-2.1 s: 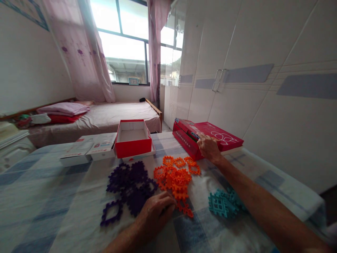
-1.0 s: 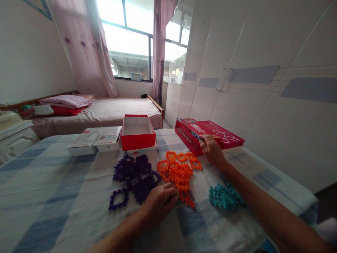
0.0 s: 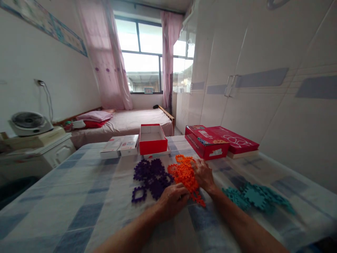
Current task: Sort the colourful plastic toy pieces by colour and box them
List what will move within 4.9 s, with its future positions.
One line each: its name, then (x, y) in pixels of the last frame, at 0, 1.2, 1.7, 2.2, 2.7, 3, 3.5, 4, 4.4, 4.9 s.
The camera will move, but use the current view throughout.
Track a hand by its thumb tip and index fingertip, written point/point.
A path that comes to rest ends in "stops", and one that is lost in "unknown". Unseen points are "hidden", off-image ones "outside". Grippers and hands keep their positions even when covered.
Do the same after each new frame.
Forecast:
left hand: (188, 196)/(189, 202) (164, 185)/(165, 181) (182, 193)/(183, 174) (183, 198)/(176, 169) (182, 192)/(176, 170) (181, 189)/(177, 169) (179, 184)/(178, 173) (178, 182)/(178, 170) (177, 179)/(178, 169) (174, 173)/(173, 165)
right hand: (192, 163)/(192, 161) (192, 166)/(193, 162) (189, 165)/(190, 161) (186, 158)/(190, 154) (180, 172)/(181, 162) (179, 192)/(179, 166) (183, 190)/(178, 169) (179, 190)/(176, 168) (178, 191)/(175, 165) (176, 184)/(173, 174)

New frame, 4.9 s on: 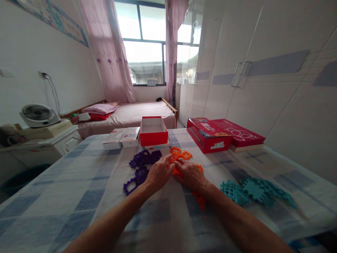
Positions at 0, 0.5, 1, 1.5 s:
red shoebox with white interior: (154, 131) (154, 130) (152, 134) (163, 189)
bunch of orange toy pieces: (180, 162) (181, 161) (190, 157) (172, 153)
left hand: (173, 163)/(173, 156) (152, 140)/(153, 133) (149, 151)/(149, 151) (159, 223)/(161, 231)
right hand: (175, 174)/(173, 165) (181, 167)/(179, 158) (191, 156)/(190, 155) (171, 163)/(169, 149)

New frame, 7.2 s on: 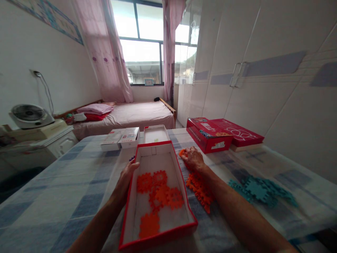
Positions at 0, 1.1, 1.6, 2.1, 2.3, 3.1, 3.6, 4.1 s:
small bunch of orange toy pieces: (199, 190) (199, 190) (197, 188) (197, 180) (198, 184) (194, 185) (198, 183) (200, 182)
right hand: (183, 155)/(185, 151) (177, 152)/(176, 143) (195, 186)/(199, 169) (195, 188)/(194, 181) (196, 186)/(197, 180) (184, 168)/(187, 156) (193, 184)/(193, 171) (197, 182)/(196, 169)

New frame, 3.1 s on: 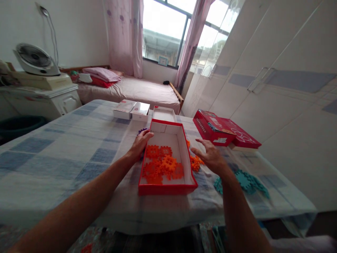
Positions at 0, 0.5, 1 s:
right hand: (192, 148)/(194, 140) (191, 164)/(193, 155) (198, 162)/(198, 153)

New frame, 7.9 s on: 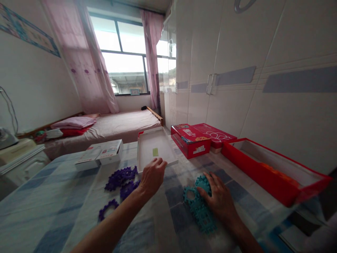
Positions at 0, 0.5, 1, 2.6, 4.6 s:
white patterned shoebox lid: (155, 149) (170, 164) (238, 145) (273, 159) (268, 163)
pile of teal toy pieces: (200, 202) (201, 202) (203, 195) stops
left hand: (164, 166)/(166, 169) (177, 193)/(179, 195) (222, 219)/(233, 209) (180, 210)/(190, 206) (120, 151)/(113, 149)
right hand: (200, 186)/(205, 173) (204, 186)/(209, 171) (269, 179)/(261, 163) (279, 182)/(268, 170) (220, 177)/(220, 170)

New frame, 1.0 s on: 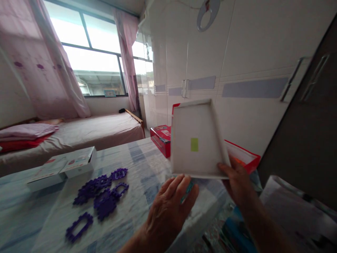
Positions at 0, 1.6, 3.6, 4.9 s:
white patterned shoebox lid: (197, 139) (226, 148) (220, 151) (220, 151)
pile of teal toy pieces: (189, 187) (189, 187) (189, 187) (173, 194)
small white box: (81, 162) (81, 162) (84, 158) (153, 177)
white card insert: (80, 157) (80, 157) (83, 153) (118, 161)
left hand: (187, 200)/(195, 189) (157, 203)/(165, 198) (92, 159)/(83, 158) (107, 179)/(109, 166)
right hand: (219, 162)/(216, 151) (231, 165)/(225, 157) (193, 169)/(194, 163) (175, 179)/(175, 168)

